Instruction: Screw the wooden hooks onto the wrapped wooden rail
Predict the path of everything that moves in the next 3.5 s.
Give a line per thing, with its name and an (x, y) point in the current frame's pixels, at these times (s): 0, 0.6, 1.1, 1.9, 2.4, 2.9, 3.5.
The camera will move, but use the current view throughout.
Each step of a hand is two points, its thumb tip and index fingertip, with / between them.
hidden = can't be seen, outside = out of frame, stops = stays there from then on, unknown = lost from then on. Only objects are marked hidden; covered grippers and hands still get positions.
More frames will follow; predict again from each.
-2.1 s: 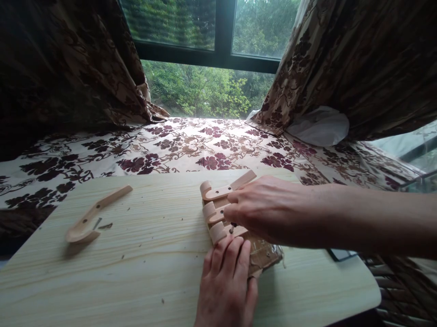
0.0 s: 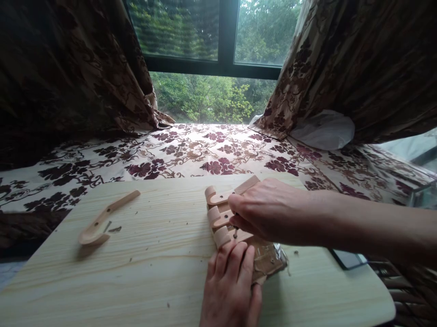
right hand: (240, 216)/(248, 220) (248, 218)/(252, 220) (243, 219)/(249, 223) (248, 221)/(254, 226) (242, 212)/(254, 219) unknown

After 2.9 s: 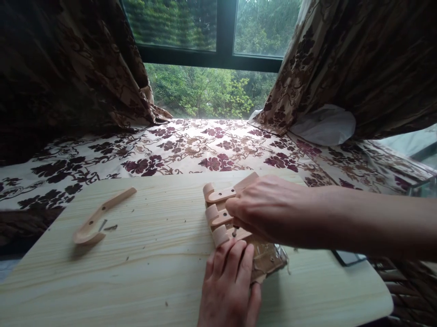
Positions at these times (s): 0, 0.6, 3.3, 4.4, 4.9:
dark-handled screwdriver: (239, 224) (242, 224) (284, 256) (301, 233) (295, 232)
curved wooden hook: (100, 212) (100, 212) (231, 264) (249, 254) (248, 257)
left hand: (252, 277)/(254, 249) (249, 276)/(254, 249) (196, 246)/(203, 244) (219, 280)/(216, 266) unknown

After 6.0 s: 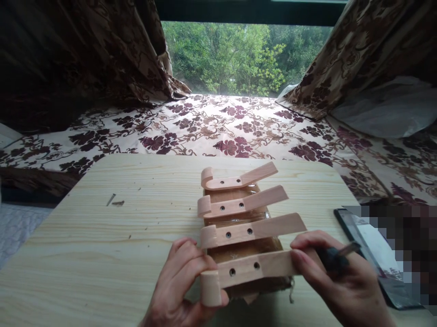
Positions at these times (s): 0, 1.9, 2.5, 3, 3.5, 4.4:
dark-handled screwdriver: (336, 258) (321, 262) (313, 255) (308, 250) (307, 251) (334, 303)
curved wooden hook: (254, 268) (250, 276) (280, 278) (279, 270) (280, 270) (287, 273)
metal screw: (111, 200) hidden hidden hidden hidden (260, 259)
left hand: (224, 291)/(215, 273) (101, 185)/(95, 186) (272, 291)/(287, 308) (270, 271)/(276, 290) (272, 273)/(285, 272) (280, 277)/(289, 270)
right hand: (294, 250)/(294, 253) (294, 262)/(297, 272) (292, 256)/(299, 266) (291, 253)/(297, 261) (291, 255)/(292, 254) (341, 319)/(317, 317)

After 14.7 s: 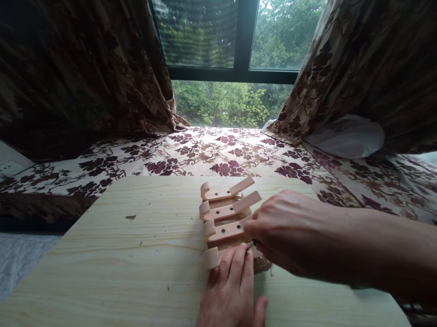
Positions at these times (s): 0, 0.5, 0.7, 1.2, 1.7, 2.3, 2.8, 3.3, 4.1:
left hand: (263, 290)/(249, 253) (259, 287)/(249, 252) (258, 287)/(250, 253) (257, 288)/(251, 256) (254, 285)/(252, 256) (253, 285)/(252, 254) (255, 284)/(251, 254) (256, 285)/(253, 256) (251, 281)/(251, 253)
right hand: (262, 241)/(271, 252) (267, 239)/(272, 252) (266, 239)/(276, 245) (268, 242)/(272, 257) (265, 244)/(266, 263) (271, 248)/(268, 258) unknown

